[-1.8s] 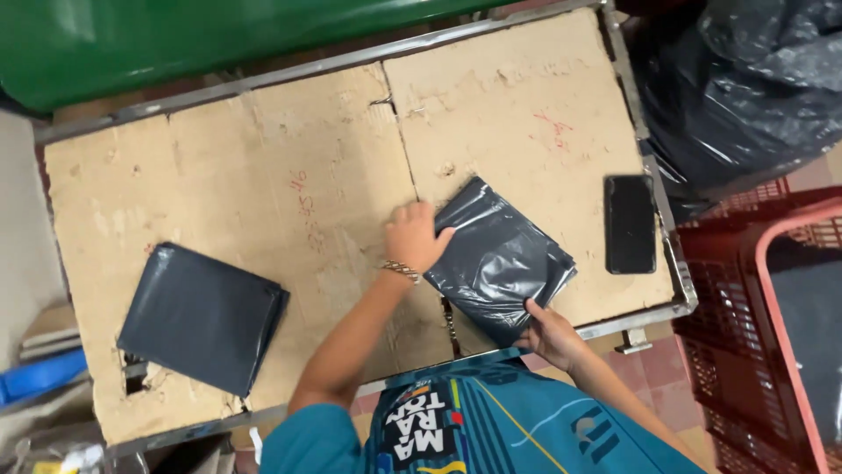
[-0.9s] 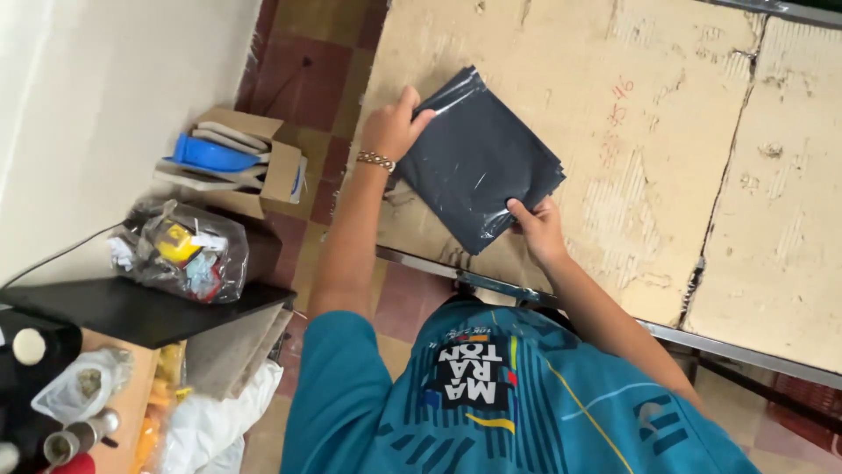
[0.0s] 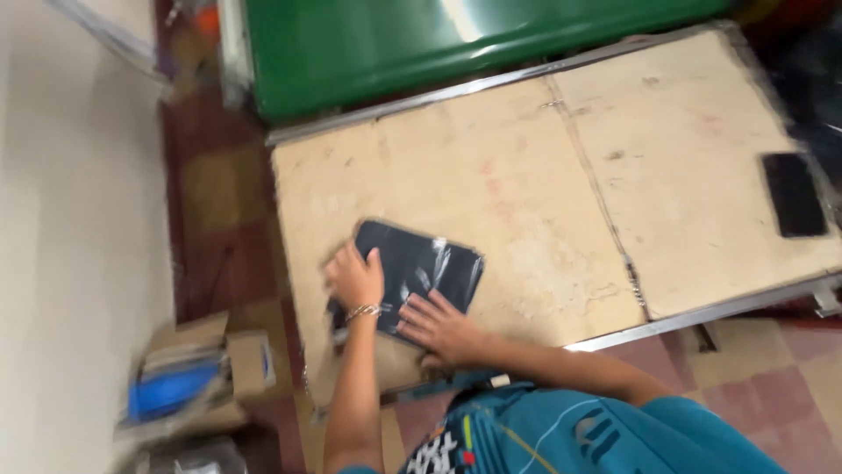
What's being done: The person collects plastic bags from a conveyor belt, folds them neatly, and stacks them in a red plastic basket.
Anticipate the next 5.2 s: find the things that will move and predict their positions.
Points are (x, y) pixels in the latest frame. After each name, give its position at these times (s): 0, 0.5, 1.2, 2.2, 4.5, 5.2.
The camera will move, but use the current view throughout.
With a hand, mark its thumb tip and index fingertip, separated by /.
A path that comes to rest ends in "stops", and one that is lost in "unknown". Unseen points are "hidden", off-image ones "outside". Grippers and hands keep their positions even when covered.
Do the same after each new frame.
dark gray plastic bag: (414, 279) (473, 276) outside outside outside hidden
left hand: (375, 251)/(350, 243) (422, 251)/(407, 230) outside outside (609, 392)/(597, 391) (488, 304)/(486, 303)
right hand: (420, 366)/(399, 324) (533, 296)/(531, 239) outside outside (671, 288)/(660, 268) (618, 290)/(632, 255)

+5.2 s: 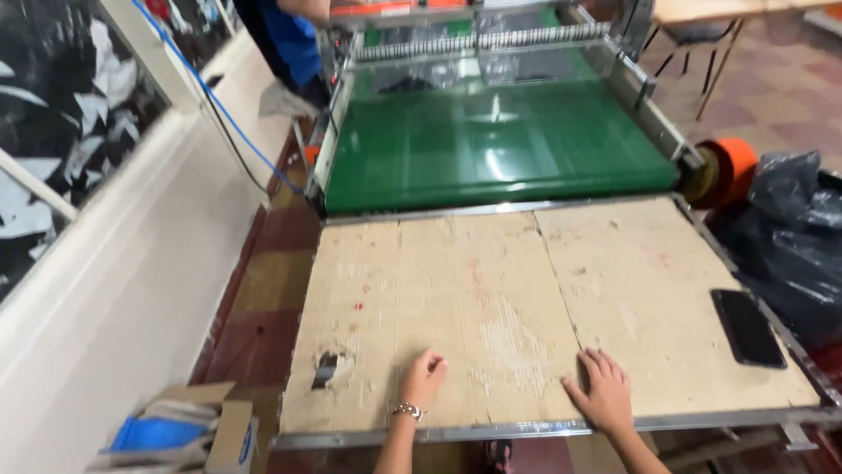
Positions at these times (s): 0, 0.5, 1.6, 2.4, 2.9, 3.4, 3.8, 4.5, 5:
dark gray plastic bag: (418, 71) (418, 71) (418, 71) (418, 71) (411, 181) (406, 307) (376, 339) (419, 274) (415, 251)
dark gray plastic bag: (524, 61) (524, 61) (524, 61) (524, 61) (583, 210) (605, 274) stops
left hand: (443, 365)/(443, 366) (431, 351)/(426, 363) (433, 281)/(435, 291) (397, 199)/(413, 205) (397, 296)/(398, 305) (311, 435)/(312, 413) outside/(291, 473) (343, 263)/(338, 275) (367, 286)/(350, 271)
right hand: (561, 377)/(579, 351) (567, 378)/(583, 353) (586, 288)/(584, 283) (568, 193)/(560, 204) (591, 333)/(585, 336) (495, 383)/(517, 365) (619, 452)/(596, 438) (474, 247)/(478, 246) (463, 247)/(482, 236)

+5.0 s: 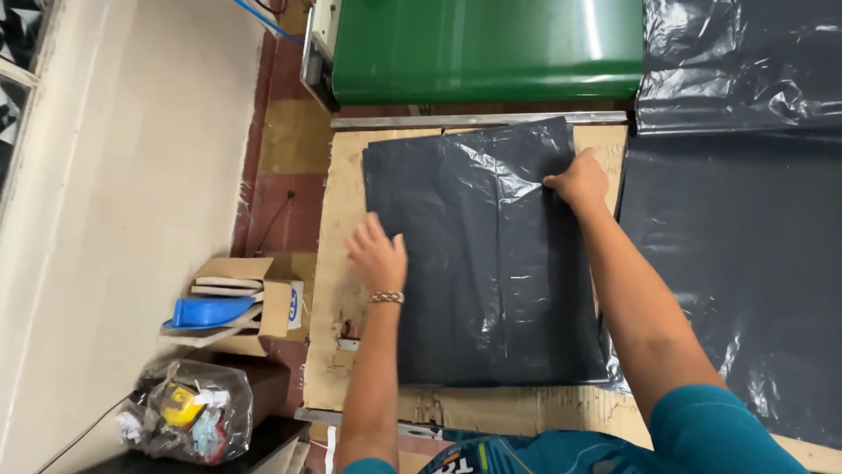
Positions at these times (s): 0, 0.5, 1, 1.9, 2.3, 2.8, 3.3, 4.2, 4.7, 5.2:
dark gray plastic bag: (480, 253) (475, 249) (477, 338) (467, 349) (462, 348) (468, 362) (495, 357) (429, 349) stops
dark gray plastic bag: (743, 198) (743, 198) (743, 198) (743, 198) (743, 198) (743, 198) (743, 198) (705, 184) (727, 175) (721, 383)
left hand: (404, 239)/(380, 219) (495, 246)/(502, 246) (349, 246)/(379, 251) (479, 307)/(463, 270) (435, 376)/(406, 334) (425, 420)/(412, 417) (426, 330)/(422, 325) (658, 434)/(652, 369) (610, 360)/(625, 354) outside
right hand: (546, 181)/(580, 164) (529, 169)/(555, 149) (568, 342)/(574, 338) (452, 303)/(462, 266) (473, 320)/(481, 284) (444, 432)/(440, 394) (534, 389)/(526, 387) (817, 375)/outside outside outside

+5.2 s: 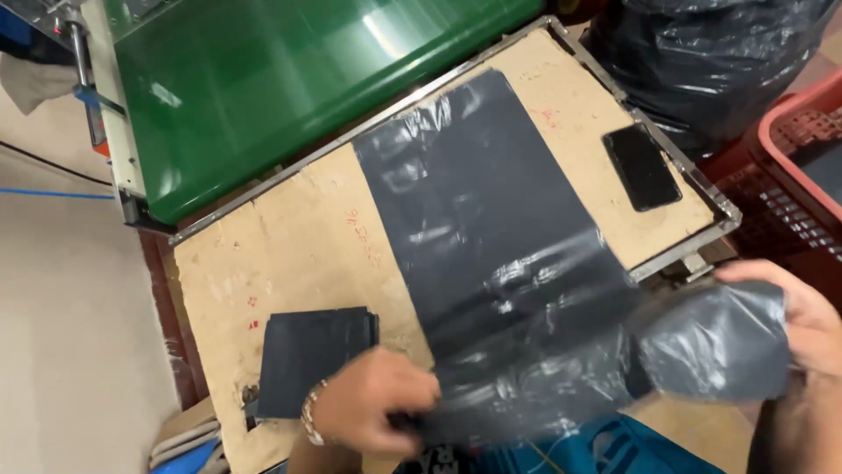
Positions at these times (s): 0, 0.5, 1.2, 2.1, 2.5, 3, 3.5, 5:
dark gray plastic bag: (507, 257) (474, 201) (478, 204) (494, 252) (495, 253) (487, 252) (490, 250) (531, 261)
left hand: (425, 432)/(414, 411) (350, 182)/(368, 182) (402, 190)/(387, 184) (358, 236)/(362, 229) (410, 274)/(409, 267) (423, 296)/(395, 287) (426, 305)/(397, 290) (491, 245)/(491, 244)
right hand: (738, 323)/(716, 275) (514, 108)/(523, 111) (481, 118)/(479, 97) (577, 261)/(565, 250) (585, 259)/(563, 244) (582, 256)/(569, 241) (581, 249)/(573, 246) (570, 301)/(568, 276)

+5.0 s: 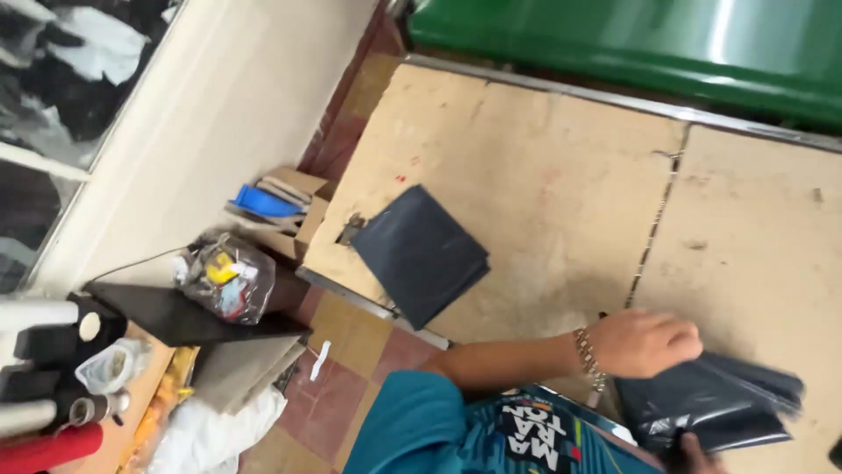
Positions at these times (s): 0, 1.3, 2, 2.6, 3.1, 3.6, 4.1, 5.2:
dark gray plastic bag: (704, 402) (421, 271) outside outside outside hidden hidden hidden
left hand: (691, 354)/(690, 353) (429, 226)/(427, 207) outside outside outside (614, 454)/(622, 432) (445, 302)/(454, 290) (451, 246)/(441, 242)
right hand: (672, 446)/(696, 429) (434, 254)/(467, 212) outside outside outside outside (622, 311)/(675, 296) (612, 305)/(654, 297)

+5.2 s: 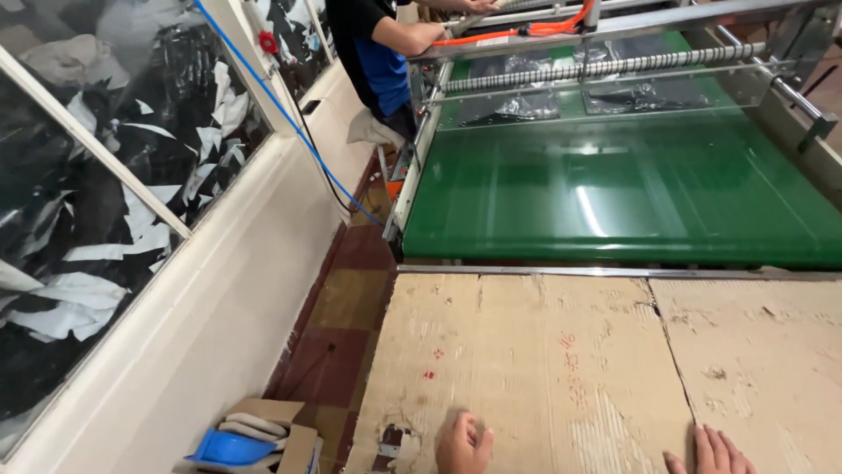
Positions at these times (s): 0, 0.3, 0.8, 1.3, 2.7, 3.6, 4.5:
dark gray plastic bag: (509, 90) (509, 90) (509, 90) (509, 90) (503, 406) (517, 332) (518, 369)
left hand: (488, 429)/(476, 428) (489, 429)/(477, 427) (485, 376)/(482, 378) (504, 289)/(504, 296) unknown
right hand: (667, 448)/(699, 424) (668, 452)/(700, 425) (683, 417)/(715, 399) (713, 311)/(714, 317) outside (597, 426)/(602, 411) (560, 297)/(572, 275)

